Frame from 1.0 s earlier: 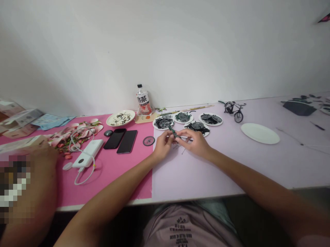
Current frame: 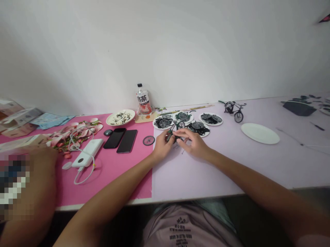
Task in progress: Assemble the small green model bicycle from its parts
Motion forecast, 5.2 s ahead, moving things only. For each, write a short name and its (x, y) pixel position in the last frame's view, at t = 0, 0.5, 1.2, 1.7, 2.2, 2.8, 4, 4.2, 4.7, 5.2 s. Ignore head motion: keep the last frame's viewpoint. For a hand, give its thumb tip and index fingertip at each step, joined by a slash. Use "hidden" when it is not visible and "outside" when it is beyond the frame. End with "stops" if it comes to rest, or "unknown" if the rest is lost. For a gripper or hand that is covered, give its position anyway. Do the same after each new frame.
left hand: (175, 135)/(175, 133) (174, 134)/(174, 131) (176, 135)/(173, 131) (175, 137)/(173, 132) (177, 138)/(175, 132) (179, 137)/(177, 134) (180, 139)/(182, 135) stops
right hand: (178, 141)/(175, 134) (185, 130)/(183, 131) (186, 133)/(187, 135) (183, 129)/(182, 130) (181, 132)/(180, 132) stops

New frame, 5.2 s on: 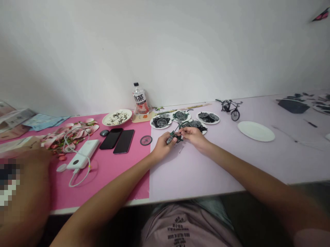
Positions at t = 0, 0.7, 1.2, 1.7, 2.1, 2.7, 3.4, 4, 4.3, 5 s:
left hand: (178, 138)/(180, 135) (180, 138)/(179, 138) (178, 137)/(178, 138) (177, 136)/(177, 138) (176, 137)/(178, 137) (173, 134)/(173, 139) (173, 134)/(174, 135) (175, 137)/(177, 137) stops
right hand: (178, 132)/(179, 132) (178, 133)/(178, 133) (178, 133)/(178, 132) (179, 130)/(179, 131) (179, 130)/(179, 131) (178, 131)/(176, 131) (177, 134)/(174, 133) (177, 131)/(183, 139) (179, 133)/(181, 136) (179, 131)/(184, 141)

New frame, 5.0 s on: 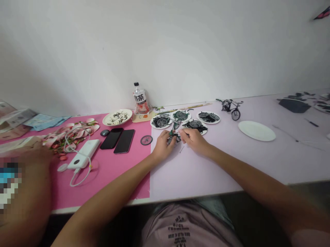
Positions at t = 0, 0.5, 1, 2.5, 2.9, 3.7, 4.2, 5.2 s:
right hand: (179, 130)/(185, 141) (179, 133)/(182, 135) (180, 130)/(184, 140) (177, 134)/(186, 133) (179, 135)/(187, 133) (178, 136)/(186, 135) (179, 137)/(186, 135) (183, 136)/(187, 139)

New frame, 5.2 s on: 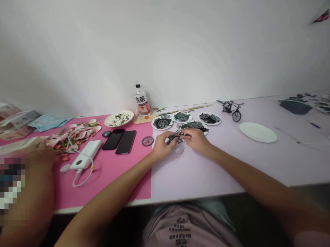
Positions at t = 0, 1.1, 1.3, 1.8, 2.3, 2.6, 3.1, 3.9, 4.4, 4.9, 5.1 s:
green model bicycle: (175, 135) (168, 122) (170, 123) (165, 122) (163, 119) (164, 120) (164, 121) (167, 124) (170, 125) stops
small black screwdriver: (186, 134) (196, 126) (190, 131) (186, 134) hidden hidden hidden hidden hidden hidden hidden
left hand: (177, 139)/(178, 136) (169, 128)/(170, 129) (171, 129)/(170, 132) (166, 127)/(166, 129) (163, 124)/(163, 127) (164, 125)/(163, 127) (164, 124)/(163, 128) (168, 127)/(166, 129) (173, 130)/(171, 132) stops
right hand: (185, 137)/(188, 140) (191, 121)/(188, 125) (184, 129)/(183, 131) (181, 135)/(180, 134) (176, 145)/(176, 147) (176, 143)/(176, 145) stops

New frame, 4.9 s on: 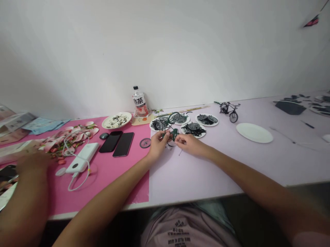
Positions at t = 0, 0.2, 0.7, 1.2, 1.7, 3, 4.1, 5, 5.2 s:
left hand: (171, 132)/(170, 133) (171, 132)/(170, 133) (171, 133)/(170, 133) (171, 132)/(170, 134) (170, 131)/(169, 134) (170, 131)/(169, 133) (171, 131)/(170, 133) (174, 138)/(171, 134) (175, 138)/(171, 133)
right hand: (175, 144)/(176, 145) (174, 144)/(176, 146) (175, 144)/(177, 145) (176, 141)/(177, 141) (175, 139)/(183, 145) (174, 140)/(179, 145) (173, 139)/(176, 141) (175, 135)/(178, 138) (178, 131)/(180, 139)

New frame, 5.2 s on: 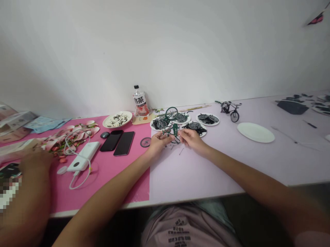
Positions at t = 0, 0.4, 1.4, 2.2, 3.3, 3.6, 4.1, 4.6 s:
thin metal pin: hidden hidden (172, 148) (173, 150) (172, 151) (171, 151) (171, 148) (171, 140)
right hand: (178, 130)/(180, 138) (178, 131)/(180, 138) (173, 149)/(172, 151) (173, 151)/(174, 154) (172, 151)/(172, 147) (170, 152)/(172, 149) (171, 149)/(171, 151) (173, 140)/(172, 143)

